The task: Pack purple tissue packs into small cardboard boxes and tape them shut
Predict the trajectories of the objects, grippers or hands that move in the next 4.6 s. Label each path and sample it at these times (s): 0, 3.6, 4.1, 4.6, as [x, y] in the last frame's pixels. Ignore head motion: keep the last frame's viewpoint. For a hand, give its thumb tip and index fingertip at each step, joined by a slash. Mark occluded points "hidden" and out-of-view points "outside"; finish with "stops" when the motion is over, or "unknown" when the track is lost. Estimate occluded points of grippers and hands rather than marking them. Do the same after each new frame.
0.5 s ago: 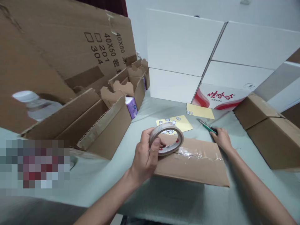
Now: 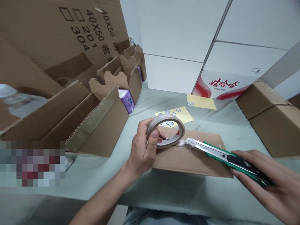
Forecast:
clear tape roll: [166, 131] [139, 129] stops
green utility knife: [227, 159] [210, 127] stops
left hand: [157, 129]/[158, 123] [155, 156]/[157, 159] [154, 155]/[156, 160] [153, 131]/[154, 133]

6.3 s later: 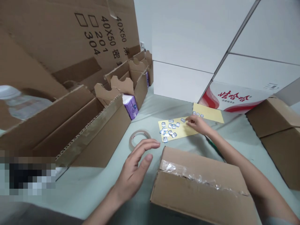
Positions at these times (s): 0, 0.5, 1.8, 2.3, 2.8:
small cardboard box: [202, 187] [208, 190] [182, 191] [177, 189] [172, 186]
small blue-edged sticker: [183, 120] [179, 125] hidden outside outside
left hand: [152, 158]/[161, 150] outside/[205, 181] [150, 215]/[181, 149] unknown
right hand: [187, 122]/[187, 119] [175, 124]/[175, 121] [262, 206]/[254, 202] [238, 213]/[237, 220] [231, 220]/[233, 221]

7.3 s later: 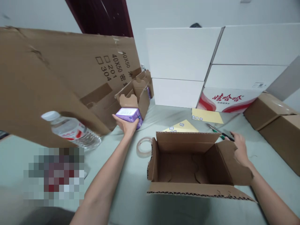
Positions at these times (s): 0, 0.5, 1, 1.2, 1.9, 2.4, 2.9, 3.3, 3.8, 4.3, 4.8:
clear tape roll: [145, 147] [145, 147] [145, 147] [145, 147] [145, 147] [148, 146] [166, 130] [191, 135] [195, 142] [200, 144] [194, 135]
small cardboard box: [192, 166] [192, 166] [192, 166] [192, 166] [199, 165] [201, 168] [199, 165] [202, 166] [199, 164] stops
purple tissue pack: [130, 117] [180, 102] [197, 163] [197, 161] hidden hidden hidden hidden hidden hidden hidden
left hand: [138, 114]/[118, 112] [191, 121]/[171, 80] [162, 186]/[127, 167] [158, 211]/[142, 171] [165, 166]/[178, 159] [147, 155]/[151, 153] [163, 143]/[164, 138] [194, 147]/[194, 141] [195, 157]/[199, 152] [194, 152]/[193, 144] [184, 131]/[181, 129]
right hand: [225, 137]/[228, 134] [205, 152]/[215, 82] [222, 214]/[207, 149] [249, 146]/[242, 125] [228, 165]/[216, 161] [223, 167]/[219, 163] [222, 166]/[218, 162] [220, 163]/[216, 161] [209, 151]/[210, 141] [216, 135]/[215, 140] [216, 137]/[215, 138]

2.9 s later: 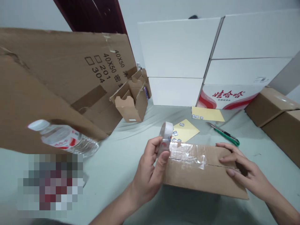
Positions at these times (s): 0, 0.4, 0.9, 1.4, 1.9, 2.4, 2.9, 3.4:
clear tape roll: [166, 136] [194, 140] [198, 146] [205, 151] [198, 141] [179, 148] [183, 149] [194, 148]
left hand: [163, 151]/[164, 144] [198, 155]/[197, 146] [200, 164]/[203, 157] [199, 159]/[196, 149] [186, 137]/[182, 132] [180, 139]/[176, 137] [183, 139]/[176, 139] [198, 143]/[189, 138]
right hand: [228, 168]/[223, 164] [226, 167]/[221, 163] [216, 158]/[217, 149] [223, 139]/[223, 146] [223, 142]/[222, 144] [215, 160]/[216, 169] [215, 164]/[216, 173] [220, 162]/[215, 170]

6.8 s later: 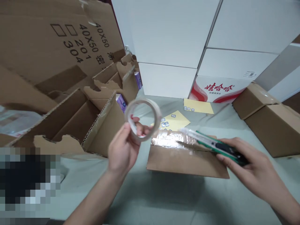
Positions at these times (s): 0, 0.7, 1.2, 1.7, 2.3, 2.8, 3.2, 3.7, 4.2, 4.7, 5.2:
clear tape roll: [143, 119] [137, 139] [134, 138] stops
green utility knife: [214, 146] [209, 128] [216, 135] stops
small cardboard box: [187, 155] [187, 155] [187, 155] [184, 157] [173, 171] [167, 166] [165, 167] [172, 151] [176, 157] [176, 159] [193, 174]
small blue-edged sticker: hidden hidden hidden hidden [173, 121] [200, 117] [200, 174] [201, 131] [202, 108] [197, 115] [200, 143]
left hand: [131, 119]/[137, 122] [132, 131]/[133, 129] [197, 188]/[194, 152] [188, 180]/[196, 138] [156, 199]/[188, 147] [139, 177]/[162, 128] [142, 179]/[162, 128] [154, 172]/[166, 124] [186, 131]/[175, 114] [157, 184]/[155, 144] [189, 170]/[194, 152]
right hand: [221, 152]/[219, 143] [209, 130]/[209, 127] [170, 123]/[169, 121] [165, 124]/[165, 122] [171, 118]/[170, 116] [199, 116]/[197, 121] [204, 169]/[206, 171] [217, 167]/[212, 160] [190, 129]/[203, 108] [189, 131]/[199, 114] unknown

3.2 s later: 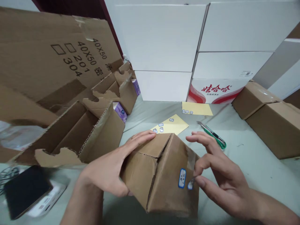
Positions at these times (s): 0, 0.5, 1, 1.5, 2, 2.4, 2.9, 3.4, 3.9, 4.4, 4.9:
small cardboard box: [162, 175] [167, 158] [171, 165] [168, 169] [183, 193] [188, 196] [188, 188] [178, 211] [169, 171] [156, 177] [151, 176]
small blue-edged sticker: [191, 184] [194, 137] [196, 112] [192, 119] [194, 150] [197, 209] [194, 208] outside [177, 217] [184, 192] [188, 177]
left hand: [136, 189]/[154, 136] [148, 182]/[159, 131] [179, 137]/[171, 119] [148, 196]/[147, 153] [176, 181]/[182, 162] [196, 215]/[187, 171] [187, 206]/[186, 171] outside/[171, 170] [161, 193]/[156, 152] [141, 195]/[164, 153] [129, 195]/[151, 150]
right hand: [195, 178]/[196, 181] [205, 178]/[199, 171] [185, 135]/[198, 112] [185, 137]/[195, 118] unknown

